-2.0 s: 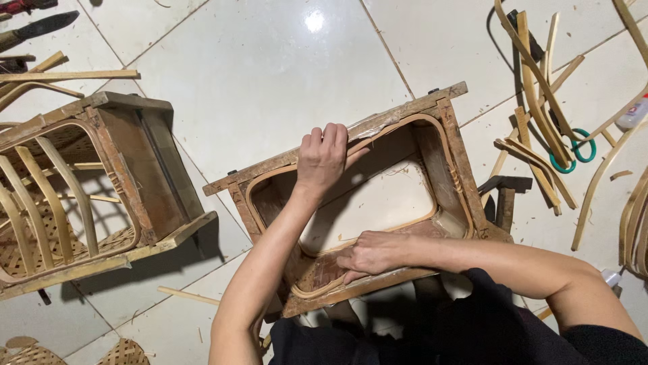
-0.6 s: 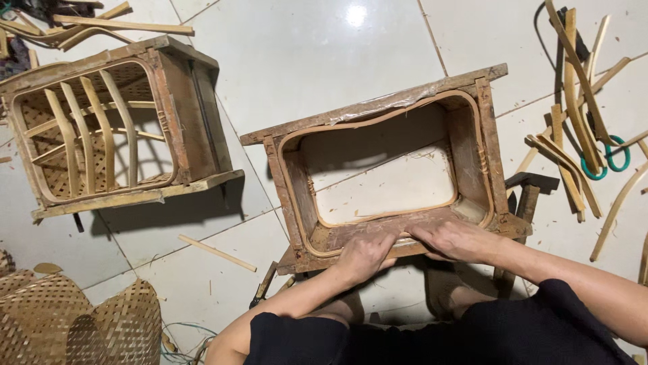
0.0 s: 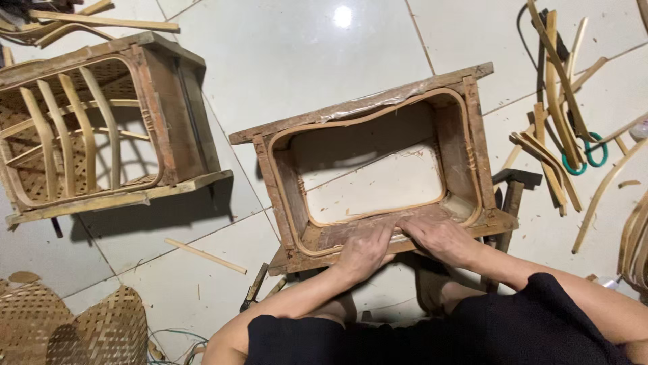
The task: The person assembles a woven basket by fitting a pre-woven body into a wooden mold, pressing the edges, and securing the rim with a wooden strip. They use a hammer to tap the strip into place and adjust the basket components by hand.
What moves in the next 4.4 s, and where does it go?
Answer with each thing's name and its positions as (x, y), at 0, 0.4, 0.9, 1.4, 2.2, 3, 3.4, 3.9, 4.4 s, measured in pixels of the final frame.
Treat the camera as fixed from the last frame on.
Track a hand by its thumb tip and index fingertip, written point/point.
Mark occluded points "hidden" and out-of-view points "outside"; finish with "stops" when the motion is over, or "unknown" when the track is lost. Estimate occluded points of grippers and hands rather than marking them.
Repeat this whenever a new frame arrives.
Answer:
left hand: (396, 259)/(390, 219) (391, 254)/(388, 231) (398, 145)/(380, 101) (396, 109)/(371, 89) (305, 239)/(300, 238) (290, 217)/(285, 219) (303, 231)/(301, 234) (300, 246)/(305, 244) (266, 156)/(257, 155)
right hand: (415, 235)/(400, 220) (417, 237)/(400, 223) (410, 237)/(397, 226) (413, 239)/(399, 222) (412, 244)/(397, 213) (335, 250)/(334, 240) (330, 251)/(327, 243) (327, 249)/(330, 241) (341, 169)/(336, 156)

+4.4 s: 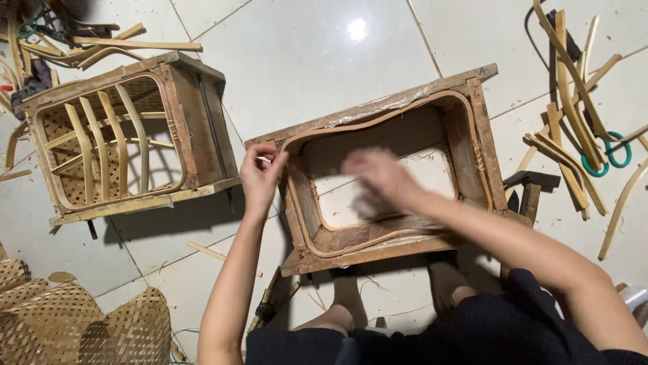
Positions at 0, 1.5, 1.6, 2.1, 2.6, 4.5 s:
woven bamboo basket body: (134, 328) (134, 328) (134, 328) (134, 328) (134, 328) outside
bent bamboo rim hoop: (385, 174) (372, 165) (374, 168) (386, 160) (393, 156) (407, 247)
left hand: (283, 160)/(274, 159) (279, 137)/(267, 153) (282, 140)/(271, 155) (411, 250)/(413, 210) (408, 234)/(414, 218) (105, 358)/(98, 358)
right hand: (354, 173)/(350, 160) (351, 125)/(352, 117) (357, 122)/(346, 110) (348, 128)/(365, 94) (351, 120)/(370, 92) (498, 117)/(488, 90)

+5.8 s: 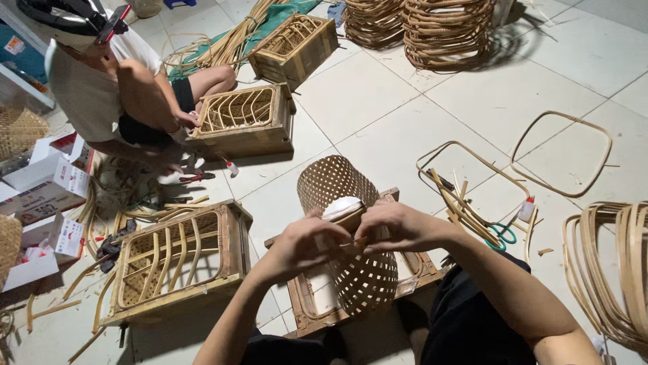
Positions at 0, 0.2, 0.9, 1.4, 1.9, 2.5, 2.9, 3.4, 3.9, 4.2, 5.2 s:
woven bamboo basket body: (346, 235) (360, 227) (339, 228) (331, 229) (331, 227) (380, 265) (336, 233) (334, 254) (333, 259) (309, 223) (344, 251)
left hand: (340, 258)/(346, 235) (341, 264)/(349, 250) (345, 276)/(352, 263) (342, 273)/(348, 251) (339, 279)/(349, 255) (320, 242)/(330, 239) (319, 259)/(328, 242) (325, 267)/(321, 252) (322, 263)/(320, 255) (210, 251)/(183, 240) (289, 287)/(287, 278)
right hand: (366, 255)/(361, 248) (366, 264)/(361, 253) (361, 267)/(356, 260) (357, 266)/(354, 248) (368, 269)/(361, 261) (402, 260)/(396, 229) (360, 223)/(351, 223) (349, 266)/(347, 249) (349, 246)/(338, 247) (329, 221)/(326, 225) (372, 271)/(365, 268)

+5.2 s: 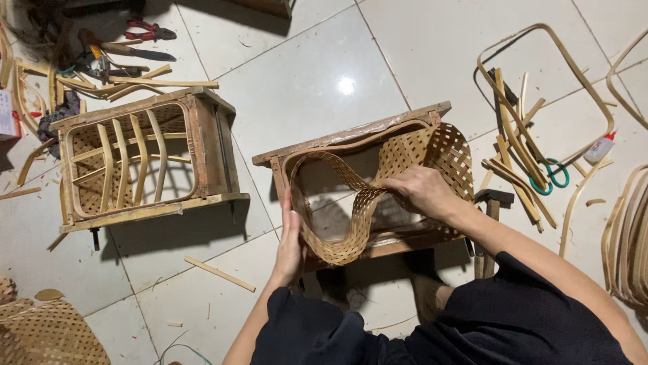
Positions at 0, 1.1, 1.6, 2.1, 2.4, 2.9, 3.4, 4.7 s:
woven bamboo basket body: (377, 193) (371, 193) (374, 189) (367, 189) (363, 188) (365, 195) (368, 199) (369, 200)
left hand: (290, 213)/(285, 190) (353, 195)/(352, 186) (351, 196)/(351, 192) (350, 188)/(354, 185) (359, 187)/(360, 176) (313, 174)/(306, 159) (285, 169)/(271, 160) (284, 177)/(271, 181)
right hand: (391, 188)/(383, 182) (366, 198)/(360, 188) (444, 174)/(451, 149) (435, 183)/(430, 155) (434, 183)/(429, 158) (416, 177)/(399, 153) (346, 166)/(336, 157) (342, 168)/(337, 159)

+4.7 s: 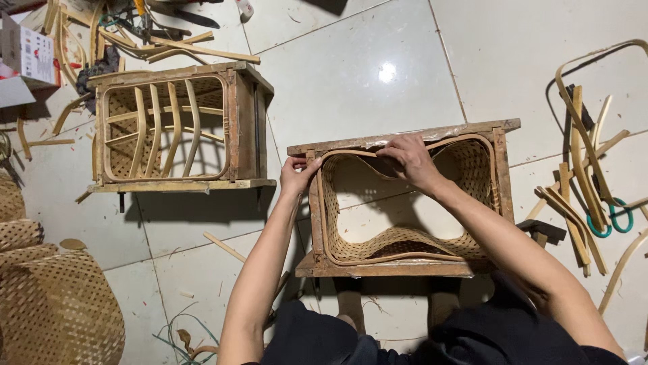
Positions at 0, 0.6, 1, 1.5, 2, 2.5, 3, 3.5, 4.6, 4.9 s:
woven bamboo basket body: (407, 203) (403, 204) (406, 202) (394, 198) (410, 201) (406, 199) (408, 203) (409, 202) (398, 204) (412, 206)
left hand: (319, 162)/(305, 162) (324, 165)/(312, 139) (346, 186)/(340, 161) (413, 240)/(418, 230) (412, 196)/(411, 151) (408, 173)/(406, 119) (408, 172)/(405, 122) (407, 176)/(412, 120) (407, 224)/(409, 196) (415, 177)/(410, 124)
right hand: (383, 163)/(379, 153) (382, 169)/(377, 153) (415, 189)/(409, 173) (468, 254)/(460, 223) (466, 194)/(462, 166) (442, 144)/(435, 132) (409, 153)/(409, 148) (412, 166)/(409, 161) (475, 279)/(481, 255) (365, 278)/(365, 241)

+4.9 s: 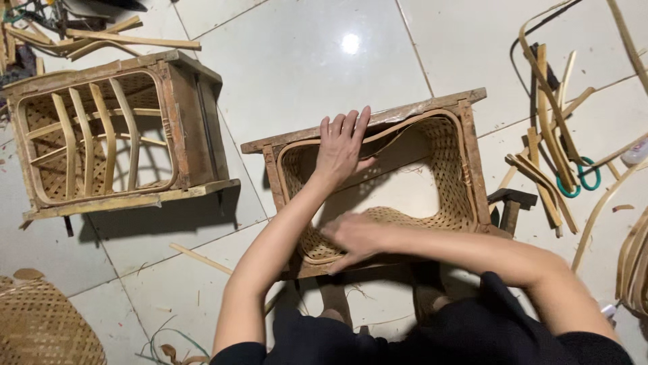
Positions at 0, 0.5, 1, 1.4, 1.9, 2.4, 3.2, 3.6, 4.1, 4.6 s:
left hand: (377, 161)/(363, 106) (374, 157)/(360, 109) (371, 152)/(357, 113) (364, 149)/(357, 111) (368, 151)/(357, 111) (367, 141)/(354, 114) (385, 139)/(355, 122) (384, 140)/(356, 125) (380, 138)/(358, 112) (392, 137)/(365, 119)
right hand: (337, 273)/(335, 232) (330, 252)/(320, 230) (363, 166)/(360, 167) (370, 139)/(373, 136) (375, 133)/(381, 126) (364, 180)/(371, 175) (350, 158)/(350, 163) (351, 164)/(347, 165) (351, 164)/(349, 165) (346, 160)/(348, 164)

